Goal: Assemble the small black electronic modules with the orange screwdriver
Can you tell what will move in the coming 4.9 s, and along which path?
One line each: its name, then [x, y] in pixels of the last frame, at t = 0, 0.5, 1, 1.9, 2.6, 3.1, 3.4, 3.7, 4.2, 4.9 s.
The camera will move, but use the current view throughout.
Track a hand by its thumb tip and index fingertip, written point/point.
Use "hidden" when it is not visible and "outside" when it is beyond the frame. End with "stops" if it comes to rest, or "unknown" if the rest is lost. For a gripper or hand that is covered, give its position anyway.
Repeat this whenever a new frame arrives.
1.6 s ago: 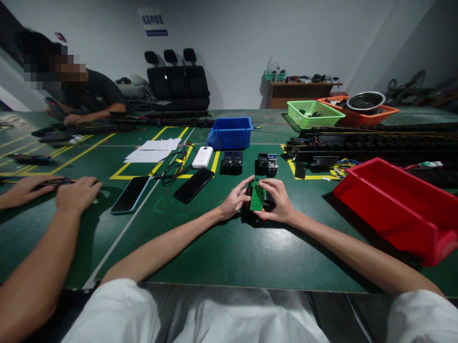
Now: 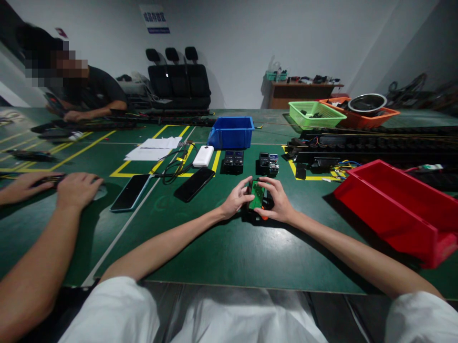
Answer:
green circuit board: [257, 194] [255, 192] [258, 190] [257, 191] [252, 192] [249, 191] [249, 192] [247, 191] stops
black module housing: [250, 191] [248, 189] [250, 188] [249, 191] [243, 190] stops
left hand: [255, 196]/[255, 177] [254, 193]/[251, 181] [251, 188]/[251, 177] [255, 192]/[251, 176] [250, 187]/[244, 174] [250, 189]/[241, 172] [252, 193]/[241, 172] [250, 189]/[243, 173] [242, 179]/[247, 177] [248, 190]/[247, 177]
right hand: [256, 211]/[258, 184] [256, 208]/[260, 181] [258, 203]/[264, 179] [256, 205]/[261, 180] [259, 204]/[252, 193] [260, 206]/[250, 200] [260, 208]/[251, 202] [259, 206]/[250, 203] [258, 208]/[249, 193] [257, 208]/[248, 194]

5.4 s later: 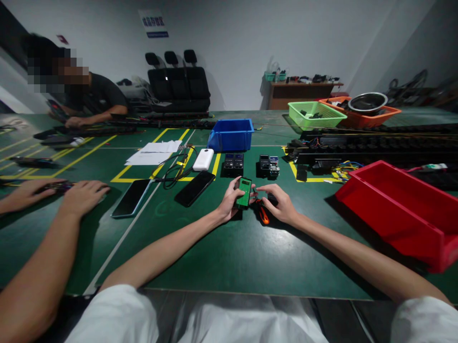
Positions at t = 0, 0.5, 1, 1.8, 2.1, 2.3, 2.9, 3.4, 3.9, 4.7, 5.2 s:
green circuit board: [244, 193] [246, 197] [248, 203] [248, 199] [250, 202] [249, 201] [248, 199] [256, 191] [257, 196] stops
black module housing: [243, 191] [246, 194] [247, 200] [246, 198] [248, 200] [249, 200] [248, 200] [255, 193] [257, 195] stops
left hand: [246, 191]/[244, 178] [249, 195]/[249, 180] [249, 199]/[249, 182] [256, 204]/[251, 185] [258, 204]/[253, 189] [256, 202]/[250, 183] [250, 195]/[244, 182] [249, 192]/[248, 186] [257, 201]/[255, 186] [258, 200]/[256, 189] [260, 204]/[255, 185]
right hand: [264, 200]/[259, 190] [263, 205]/[254, 193] [261, 210]/[255, 192] [261, 211]/[254, 193] [263, 210]/[256, 194] [262, 210]/[254, 194] [257, 218]/[255, 196] [268, 201]/[266, 183] [267, 196]/[265, 188] stops

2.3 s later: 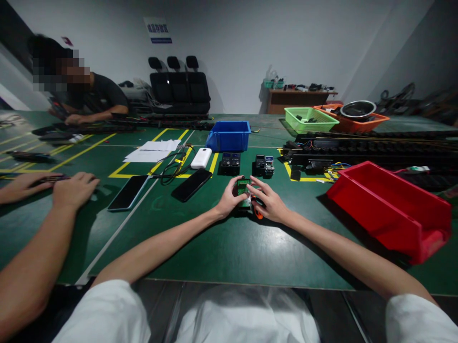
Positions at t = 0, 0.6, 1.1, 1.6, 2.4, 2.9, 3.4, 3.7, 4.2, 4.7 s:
green circuit board: [243, 193] [242, 191] [249, 184] [251, 189] [251, 190] [252, 189] [252, 189] [252, 189] [250, 186] [245, 180]
black module housing: [243, 192] [242, 192] [249, 186] [251, 188] [251, 189] [252, 189] [252, 189] [252, 189] [250, 188] [245, 184]
left hand: [250, 194]/[244, 178] [244, 188]/[239, 176] [243, 184]/[242, 180] [250, 192]/[249, 180] [251, 192]/[250, 183] [253, 195]/[249, 180] [250, 192]/[245, 180] [251, 192]/[246, 179] [252, 195]/[246, 182] [240, 182]/[241, 183]
right hand: [255, 202]/[248, 186] [250, 210]/[249, 188] [260, 194]/[259, 176] [260, 189]/[258, 182] [261, 188]/[260, 182] [260, 189]/[258, 183] [261, 189]/[257, 183] [261, 188]/[257, 183] [262, 189]/[257, 184] [267, 197]/[262, 182]

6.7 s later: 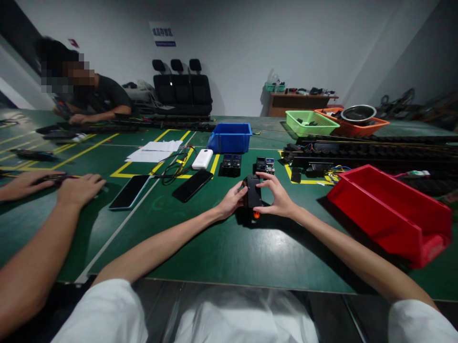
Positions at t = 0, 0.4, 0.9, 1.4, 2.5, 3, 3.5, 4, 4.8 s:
black module housing: [248, 192] [248, 193] [248, 194] [246, 197] [243, 194] [240, 190] [238, 188] [237, 190] [234, 184]
black module cover: [254, 191] [253, 193] [252, 194] [249, 196] [240, 188] [237, 186] [236, 185] [234, 185] [233, 182]
orange screwdriver: [256, 214] [256, 214] [256, 214] [256, 214] [256, 214] [265, 195] [283, 185] [278, 190] [273, 182]
left hand: [248, 187]/[252, 182] [247, 186]/[252, 181] [246, 186]/[249, 177] [246, 187]/[249, 181] [248, 191]/[238, 172] [245, 188]/[233, 171] [244, 189]/[235, 169] [244, 189]/[236, 170] [246, 192]/[231, 170]
right hand: [255, 211]/[257, 187] [254, 213]/[255, 189] [252, 214]/[254, 191] [250, 216]/[253, 192] [251, 215]/[254, 190] [263, 200]/[259, 193] [287, 183]/[283, 185] [283, 184]/[281, 188] [275, 190]/[272, 189]

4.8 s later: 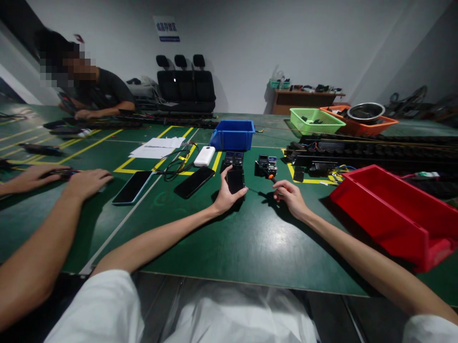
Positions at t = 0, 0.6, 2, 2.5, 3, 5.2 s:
black module housing: [235, 182] [239, 193] [243, 192] [244, 195] [244, 195] [243, 200]
black module cover: [234, 179] [238, 188] [241, 186] [240, 189] [241, 188] [240, 193]
orange screwdriver: [274, 180] [252, 192] [258, 184] [259, 184] [259, 186] [253, 199]
left hand: [247, 190]/[233, 168] [250, 201]/[238, 176] [246, 190]/[247, 180] stops
right hand: [277, 189]/[273, 187] [244, 202]/[244, 192] [245, 211]/[251, 176] stops

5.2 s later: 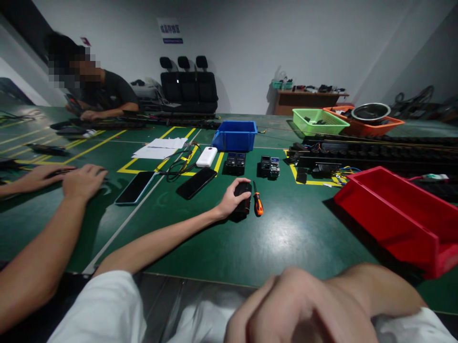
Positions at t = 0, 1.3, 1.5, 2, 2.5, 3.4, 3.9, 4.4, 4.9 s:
orange screwdriver: [258, 203] [258, 203] [258, 203] [262, 201] [281, 184] [277, 187] stops

